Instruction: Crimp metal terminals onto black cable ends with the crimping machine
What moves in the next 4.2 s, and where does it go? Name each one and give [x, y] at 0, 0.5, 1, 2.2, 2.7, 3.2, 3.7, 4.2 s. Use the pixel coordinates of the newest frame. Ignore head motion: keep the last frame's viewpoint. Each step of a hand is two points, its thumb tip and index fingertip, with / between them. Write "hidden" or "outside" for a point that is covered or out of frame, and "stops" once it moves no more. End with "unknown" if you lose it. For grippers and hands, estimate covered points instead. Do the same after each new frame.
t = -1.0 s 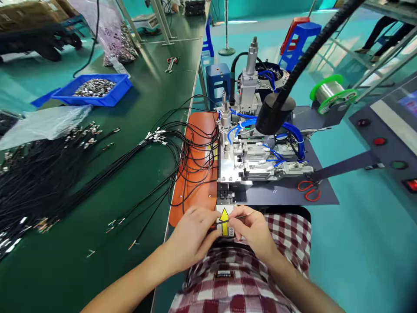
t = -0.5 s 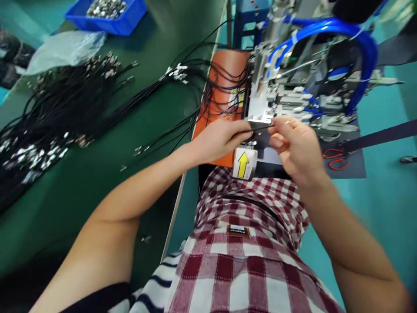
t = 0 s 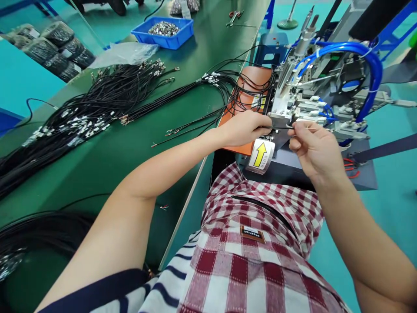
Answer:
black cable with stripped end: [233, 109] [248, 107] [245, 110] [235, 132] [235, 130] [234, 119] [239, 113] [239, 114]
left hand: [269, 130]/[267, 136] [277, 135]/[275, 140] [268, 136]/[269, 141] [235, 166]/[244, 166] [238, 164]/[243, 164] [270, 145]/[265, 154] [284, 136]/[284, 145] [280, 136]/[274, 140]
right hand: [294, 120]/[296, 125] [303, 133]/[301, 136] [294, 137]/[292, 139] [245, 188]/[241, 185] [252, 179]/[252, 172] [273, 147]/[273, 149] [285, 135]/[284, 137] [291, 133]/[286, 137]

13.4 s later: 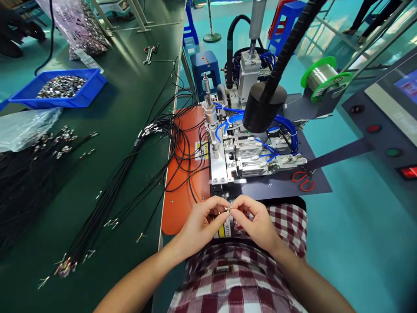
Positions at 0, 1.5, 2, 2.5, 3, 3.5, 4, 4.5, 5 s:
left hand: [230, 212]/[232, 210] [227, 206]/[226, 206] [225, 202]/[223, 207] stops
right hand: [231, 209]/[232, 214] [228, 205]/[231, 208] [227, 206]/[230, 212] [226, 204]/[228, 210] [226, 202]/[227, 207] [226, 202]/[228, 207] [222, 210]/[224, 216] [224, 203]/[226, 208] [225, 202]/[227, 208]

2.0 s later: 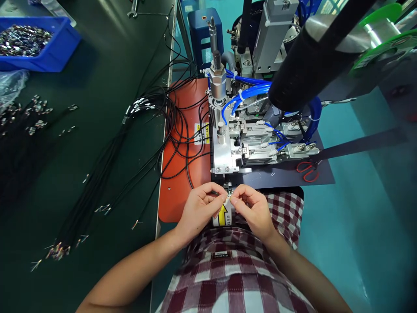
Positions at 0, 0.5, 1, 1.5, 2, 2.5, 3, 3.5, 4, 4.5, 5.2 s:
black cable with stripped end: [187, 170] [190, 165] [190, 164] [189, 165] [189, 167] [188, 169] [189, 168] [188, 168] [188, 169] [185, 172] [178, 167]
left hand: [229, 194]/[226, 198] [226, 196]/[223, 196] [226, 192]/[222, 195] [227, 194]/[224, 196] [226, 195]/[223, 198] [228, 196]/[224, 199] [226, 194]/[223, 198] [227, 193]/[223, 199] [227, 197]/[227, 197] [226, 196]/[227, 193] [219, 189]/[227, 184]
right hand: [231, 198]/[234, 204] [230, 196]/[232, 202] [230, 194]/[231, 199] [229, 193]/[232, 199] [225, 201]/[227, 208] [227, 195]/[229, 200] [229, 193]/[231, 200] [231, 191]/[228, 189] [231, 191]/[232, 198] [236, 187]/[238, 193] [233, 181]/[234, 185]

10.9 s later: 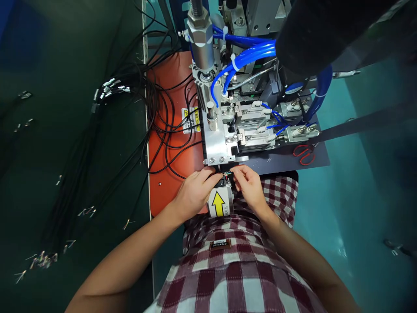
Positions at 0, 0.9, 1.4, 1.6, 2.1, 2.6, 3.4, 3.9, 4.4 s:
black cable with stripped end: [166, 157] [166, 158] [166, 159] [166, 158] [165, 158] [167, 160] [167, 162] [167, 162] [168, 168]
left hand: [214, 181]/[222, 175] [213, 188]/[220, 175] [215, 188]/[222, 176] [215, 187]/[221, 175] [214, 186]/[222, 175] [214, 186]/[223, 175] [213, 185]/[223, 176] [200, 191]/[210, 177] [189, 196]/[200, 178]
right hand: [233, 169]/[230, 173] [230, 178]/[229, 183] [232, 171]/[232, 176] [228, 170]/[230, 175] [230, 166]/[230, 175] [233, 165]/[229, 175] [230, 169]/[231, 176] stops

